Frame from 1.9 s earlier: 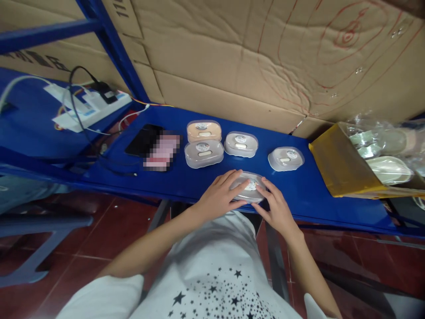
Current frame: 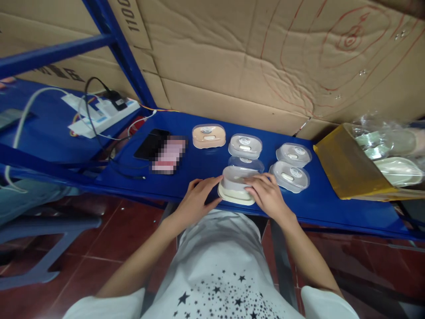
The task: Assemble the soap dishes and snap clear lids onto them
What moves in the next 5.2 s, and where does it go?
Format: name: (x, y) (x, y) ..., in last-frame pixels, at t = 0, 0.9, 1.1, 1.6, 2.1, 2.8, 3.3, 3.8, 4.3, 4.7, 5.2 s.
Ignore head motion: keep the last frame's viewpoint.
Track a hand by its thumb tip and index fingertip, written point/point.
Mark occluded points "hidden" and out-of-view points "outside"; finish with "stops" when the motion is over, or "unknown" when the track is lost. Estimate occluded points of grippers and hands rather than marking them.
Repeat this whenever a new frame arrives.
clear lid with sticker: (292, 174) (292, 174) (292, 174) (292, 174) (292, 174) (292, 174) (292, 174) (292, 174) (289, 175) (311, 178) (314, 178)
gray slotted soap tray: (239, 180) (245, 173) (249, 176) stops
cream soap dish base: (236, 196) (207, 177) (209, 172) stops
clear lid with sticker: (246, 144) (246, 144) (244, 142) (255, 132) stops
gray slotted soap tray: (245, 148) (245, 148) (245, 148) (245, 148) (241, 143) (267, 133) (276, 134) stops
cream soap dish base: hidden hidden hidden (242, 150) (242, 150) (242, 150) (241, 151) (239, 142) (244, 141) stops
clear lid with sticker: (209, 133) (209, 133) (209, 133) (209, 133) (210, 131) (207, 123) stops
left hand: (219, 198)/(222, 178) (196, 189)/(199, 185) (208, 182)/(211, 173) (215, 177)/(218, 172) (212, 137)/(212, 127) (218, 145)/(217, 141) (219, 137)/(221, 130) (217, 141)/(224, 135) (215, 185)/(220, 175) stops
right hand: (246, 188)/(242, 185) (252, 166)/(246, 158) (248, 153)/(245, 134) (258, 140)/(253, 136) (242, 146)/(240, 146) (269, 137)/(270, 136) (239, 161)/(234, 152) (241, 149)/(235, 146) (289, 187)/(290, 170) (310, 185)/(311, 174) (315, 184)/(316, 175)

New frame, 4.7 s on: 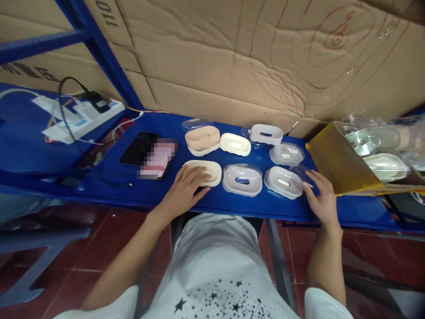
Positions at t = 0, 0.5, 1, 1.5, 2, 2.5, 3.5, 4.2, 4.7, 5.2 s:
clear lid with sticker: (242, 171) (242, 171) (242, 171) (242, 171) (242, 171) (246, 160) (247, 165) (244, 165) (218, 184) (205, 164)
gray slotted soap tray: (242, 180) (242, 180) (250, 185) (247, 186) (247, 186) (247, 186) (249, 188) (214, 195) (217, 188) (206, 167)
cream soap dish base: (203, 173) (203, 173) (203, 173) (203, 173) (203, 173) (203, 173) (207, 188) (213, 196) hidden hidden
cream soap dish base: (235, 144) (235, 144) (235, 144) (235, 144) (235, 144) (235, 144) (235, 144) (235, 144) (235, 144) (237, 153)
clear lid with sticker: (197, 125) (197, 125) (197, 125) (197, 125) (193, 123) (186, 123) stops
peach slotted soap tray: (203, 137) (203, 137) (203, 137) (203, 137) (203, 137) (203, 136) (217, 126) stops
left hand: (207, 187)/(213, 179) (208, 188)/(212, 179) (230, 198)/(235, 192) (233, 177)/(233, 172) (200, 131)/(194, 127) (210, 141)/(211, 134) (205, 201)/(209, 184) (208, 212)/(211, 188) (216, 203)/(213, 172) (203, 178)/(198, 154)
right hand: (303, 184)/(305, 172) (308, 183)/(310, 173) (252, 178)/(244, 170) (273, 140)/(268, 134) (279, 143)/(275, 142) (244, 156)/(238, 152) (246, 204)/(242, 189) (245, 180)/(242, 161) (222, 202)/(213, 188) (241, 171)/(233, 162)

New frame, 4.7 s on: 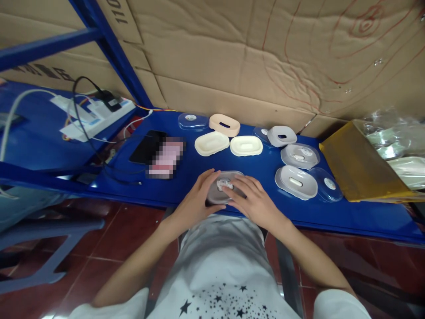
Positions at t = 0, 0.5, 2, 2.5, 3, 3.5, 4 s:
gray slotted soap tray: (296, 183) (296, 183) (296, 183) (265, 172) (261, 170) (260, 169) (268, 151)
cream soap dish base: hidden hidden hidden (264, 176) (245, 147) stops
clear lid with sticker: (225, 185) (213, 164) (214, 162) (213, 158) stops
gray slotted soap tray: (224, 190) (213, 168) (214, 165) (213, 162) stops
cream soap dish base: (246, 145) (246, 154) (229, 194) (230, 193) (246, 199) (238, 194) (245, 191)
left hand: (222, 204)/(221, 172) (210, 179)/(205, 154) (211, 174)/(214, 158) (221, 211)/(226, 199) (236, 212)/(239, 209) (228, 207)/(230, 206) (234, 204)/(237, 202)
right hand: (230, 204)/(220, 190) (249, 172)/(241, 162) (229, 174)/(220, 155) (272, 188)/(267, 171) (252, 213)/(246, 193) (269, 186)/(264, 178) (281, 164)/(272, 156)

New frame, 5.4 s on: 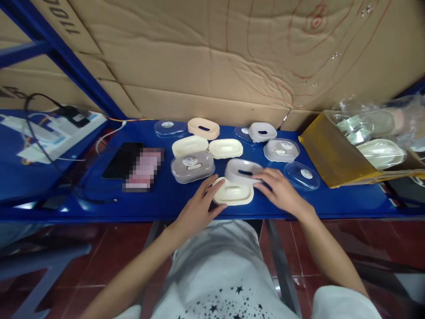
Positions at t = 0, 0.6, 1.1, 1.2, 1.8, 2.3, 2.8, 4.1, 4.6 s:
clear lid with sticker: (302, 175) (302, 175) (302, 175) (302, 175) (229, 184) (227, 186) (228, 185) (301, 164) (301, 164)
gray slotted soap tray: (244, 172) (232, 187) (229, 188) (229, 188) (229, 189) (228, 190) (228, 189) (300, 168) (300, 168)
cream soap dish base: (226, 148) (226, 148) (226, 148) (226, 148) (226, 148) (226, 148) (226, 148) (222, 176) (226, 193)
peach slotted soap tray: (203, 128) (203, 128) (203, 128) (203, 128) (203, 128) (203, 128) (203, 128) (203, 128) (225, 161)
left hand: (224, 203)/(224, 180) (223, 202)/(228, 193) (220, 203)/(222, 199) (220, 205)/(223, 198) (225, 204)/(231, 191) (218, 201)/(222, 192) (219, 201)/(221, 192) (205, 183)/(210, 170) (213, 206)/(215, 199)
right hand: (254, 184)/(249, 178) (248, 204)/(240, 195) (247, 206)/(237, 197) (258, 197)/(251, 182) (235, 207)/(238, 184) (241, 206)/(235, 193) (246, 202)/(240, 183) (219, 160)/(216, 160) (238, 170)/(232, 167)

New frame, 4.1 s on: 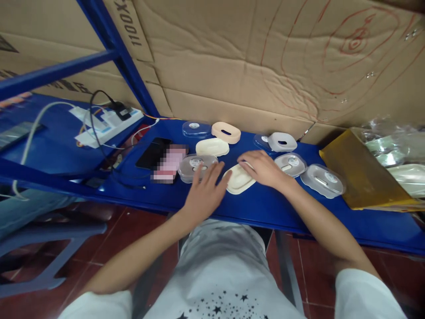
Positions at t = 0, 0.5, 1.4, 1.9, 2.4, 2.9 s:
cream soap dish base: (240, 179) (243, 196) (243, 200) (242, 199) (242, 199) hidden
clear lid with sticker: (262, 141) (262, 141) (261, 144) (240, 159) (242, 173) (244, 192)
peach slotted soap tray: (226, 132) (246, 165) (243, 196) stops
left hand: (223, 184)/(230, 172) (229, 207)/(232, 200) (231, 212)/(238, 206) (230, 210)/(239, 207) (231, 199)/(237, 184) (235, 208)/(245, 199)
right hand: (240, 164)/(235, 163) (257, 176)/(251, 172) (245, 144)/(249, 133) (249, 173)/(245, 156) (253, 190)/(252, 171) (257, 210)/(251, 195)

